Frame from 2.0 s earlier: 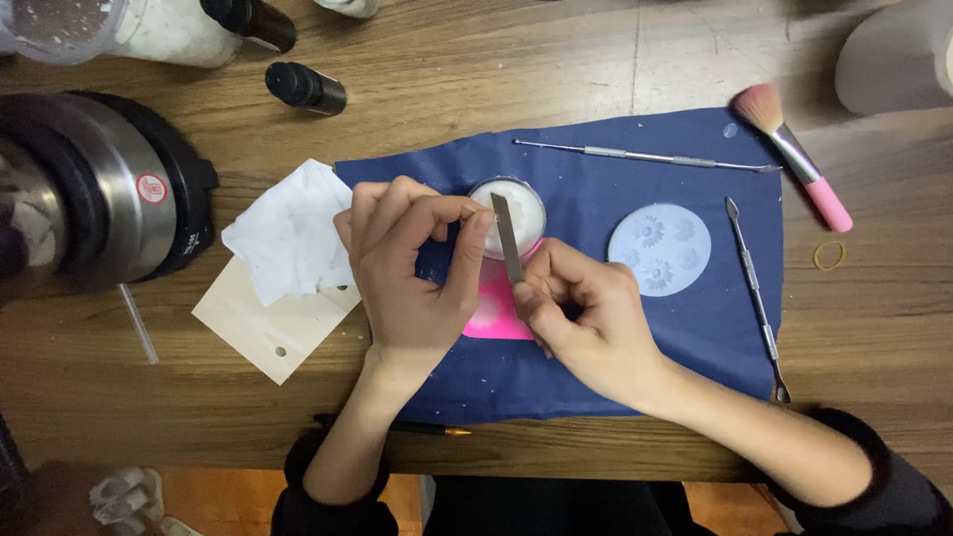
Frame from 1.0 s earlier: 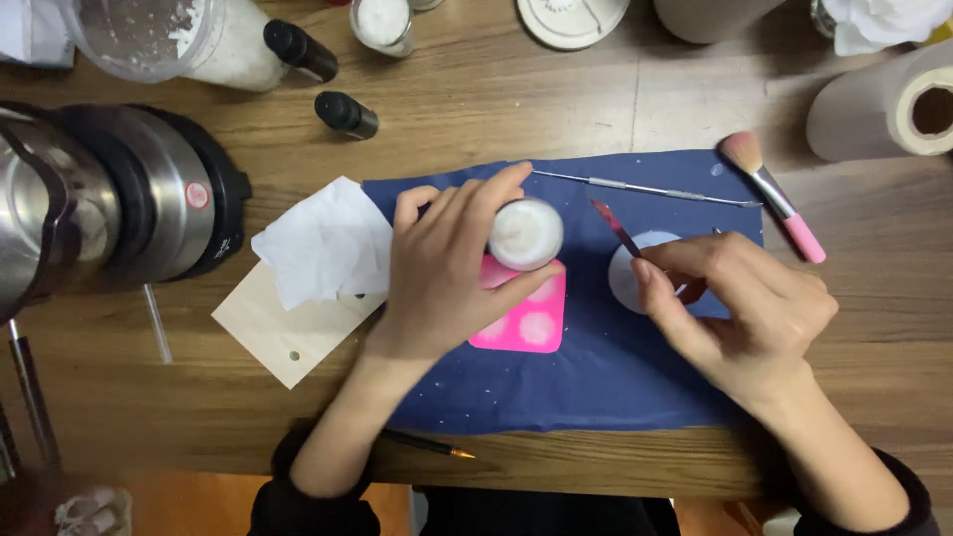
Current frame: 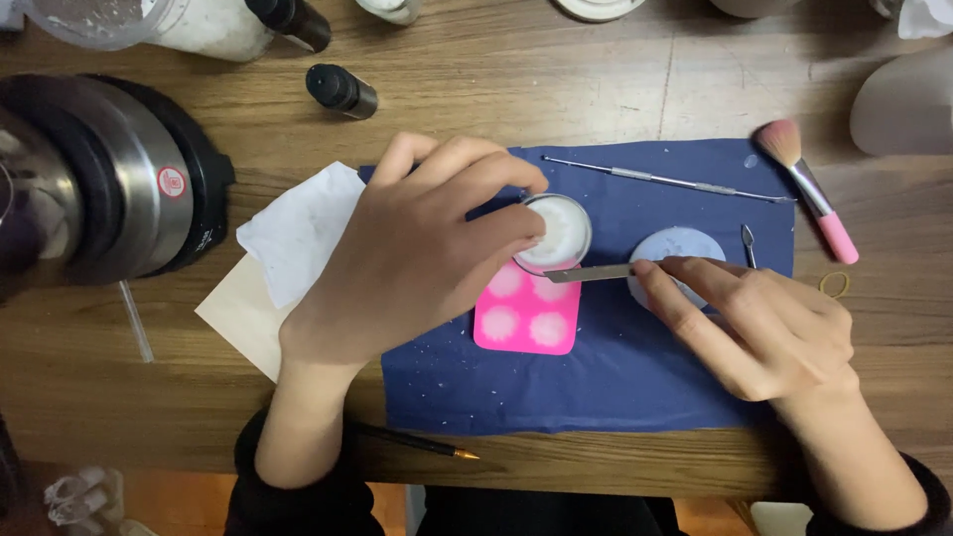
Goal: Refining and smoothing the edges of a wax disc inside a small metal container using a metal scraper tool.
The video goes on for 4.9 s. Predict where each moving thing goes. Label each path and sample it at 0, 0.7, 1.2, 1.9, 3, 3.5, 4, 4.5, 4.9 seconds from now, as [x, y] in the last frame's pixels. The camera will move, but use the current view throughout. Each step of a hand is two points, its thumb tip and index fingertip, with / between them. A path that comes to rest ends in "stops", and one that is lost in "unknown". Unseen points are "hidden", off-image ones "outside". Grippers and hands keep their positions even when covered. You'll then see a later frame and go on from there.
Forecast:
flat metal scraper blade: [608, 272] [588, 261] [590, 252] [592, 255] [597, 252] [596, 249] stops
left hand: [518, 213]/[509, 243] [554, 206]/[523, 227] [555, 208]/[521, 229] [553, 212]/[521, 230] [546, 211]/[518, 234] [546, 208]/[515, 238] [551, 205]/[519, 239] [547, 202]/[511, 239] [548, 201]/[509, 238]
right hand: [662, 267]/[645, 261] [645, 266]/[615, 261] [637, 266]/[611, 258] [634, 260]/[615, 265] [644, 256]/[621, 258] [629, 252]/[615, 256] [622, 248]/[612, 257] [614, 242]/[612, 253] [634, 246]/[616, 249]

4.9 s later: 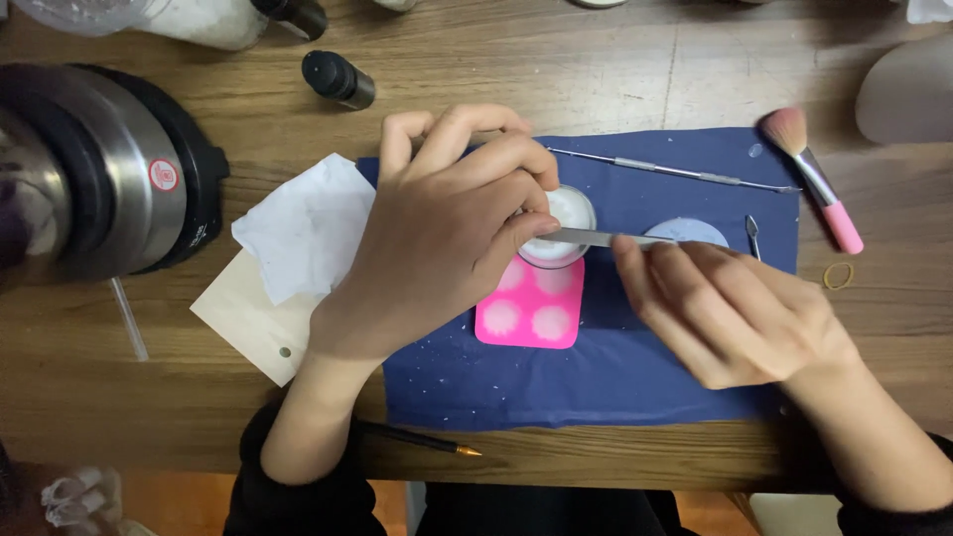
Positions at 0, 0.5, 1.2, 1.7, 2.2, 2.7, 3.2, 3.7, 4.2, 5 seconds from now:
flat metal scraper blade: [602, 238] [601, 240] [601, 238] [606, 237] [608, 234] [611, 233] [614, 228] stops
right hand: [640, 240]/[622, 243] [623, 239]/[621, 247] [629, 236]/[620, 243] [641, 239]/[623, 239] [635, 230]/[631, 239] [634, 226]/[633, 239] [641, 223]/[630, 229] [647, 221]/[636, 223] [641, 219]/[633, 222] [637, 218]/[628, 221]

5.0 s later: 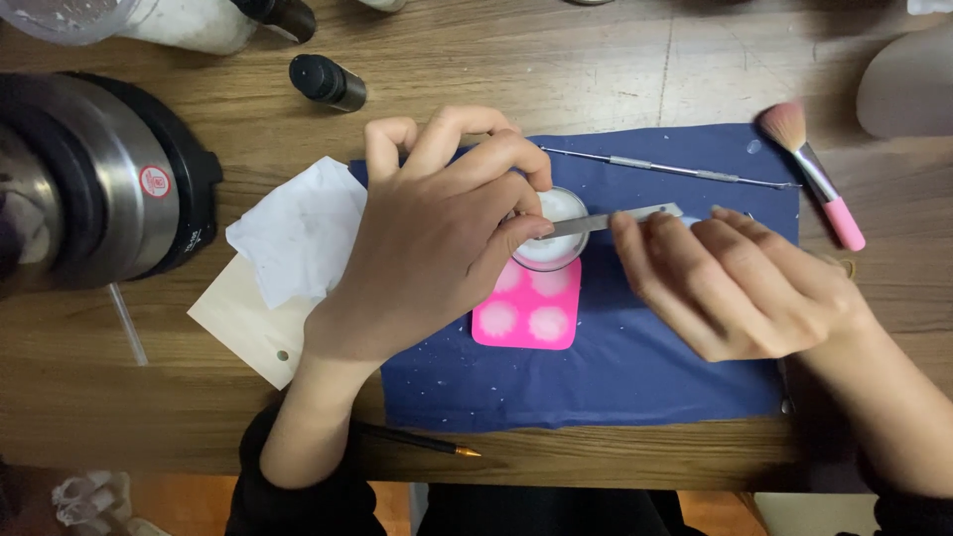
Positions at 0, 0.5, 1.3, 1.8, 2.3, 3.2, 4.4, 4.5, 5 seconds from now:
flat metal scraper blade: [605, 222] [609, 218] [598, 217] [607, 213] [608, 212] [599, 217] [603, 220] [595, 220] [591, 237]
right hand: [632, 218]/[623, 221] [636, 225]/[626, 215] [631, 223]/[608, 217] [632, 214]/[621, 212] [640, 213]/[620, 212] [631, 225]/[613, 219] [637, 222]/[629, 218] [625, 229]/[619, 220] [618, 240]/[620, 238]

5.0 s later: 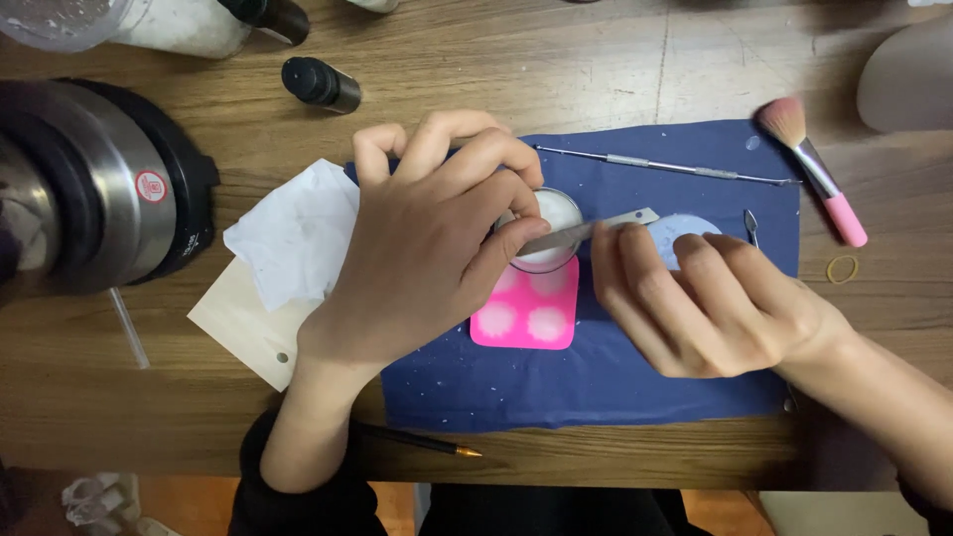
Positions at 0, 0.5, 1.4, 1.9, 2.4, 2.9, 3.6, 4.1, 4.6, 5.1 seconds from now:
flat metal scraper blade: [587, 232] [741, 227] [647, 223] [615, 266] [590, 252] [590, 248] [596, 246] [598, 244] [605, 237] [611, 226]
short piece of white candle wick: hidden [531, 217] [540, 210] [545, 207] [552, 214] [555, 222] [551, 221] [553, 229] stops
left hand: [542, 203]/[512, 234] [532, 215]/[512, 217] [542, 210]/[506, 232] [552, 217]/[523, 234] [534, 208]/[524, 238] [538, 211]/[524, 240] [523, 212]/[530, 242] [522, 213]/[526, 250] stops
right hand: [615, 236]/[617, 233] [802, 205]/[774, 229] [681, 218]/[677, 213] [639, 268]/[640, 298] [617, 258]/[613, 283] [615, 247]/[610, 282] [622, 245]/[621, 276] [623, 246]/[619, 273] [634, 234]/[635, 265] [635, 221]/[642, 261]

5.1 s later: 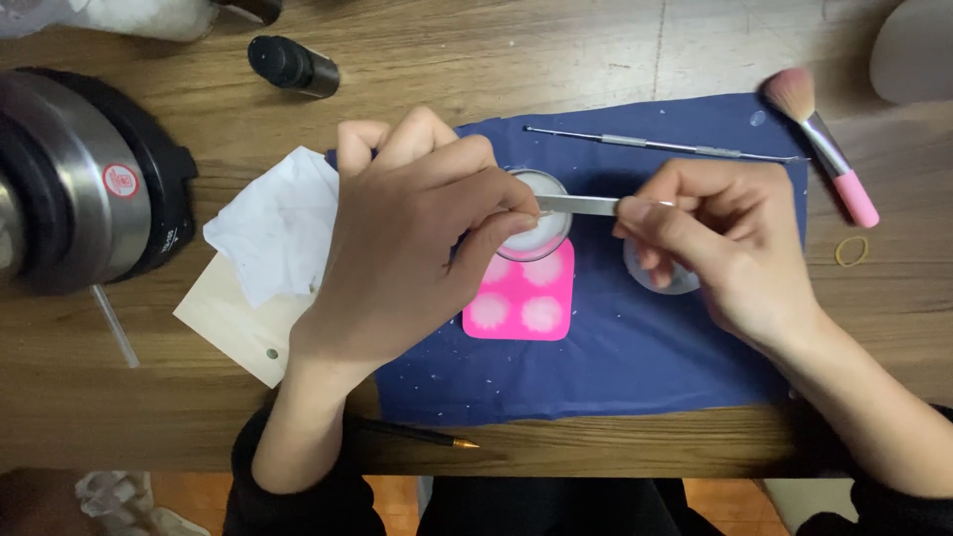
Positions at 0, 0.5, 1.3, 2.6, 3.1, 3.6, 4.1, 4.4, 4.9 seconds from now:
flat metal scraper blade: [602, 207] [698, 136] [620, 101] stops
short piece of white candle wick: [542, 213] [466, 165] [426, 196] [427, 201] [424, 202] [420, 201] [420, 200] [434, 200] [434, 200]
left hand: [508, 192]/[512, 239] [451, 172]/[435, 202] [399, 210]/[400, 222] [398, 213]/[399, 224] [393, 211]/[399, 226] [401, 216]/[398, 222] [396, 211]/[389, 212] [361, 184]/[367, 215] [432, 255]/[458, 274]
right hand: [626, 201]/[634, 244] [738, 156]/[725, 183] [554, 204]/[538, 191] [615, 190]/[541, 202] [621, 173]/[533, 195] [618, 182]/[541, 198] [567, 183]/[542, 188] [709, 199]/[757, 238] [581, 271]/[555, 203]

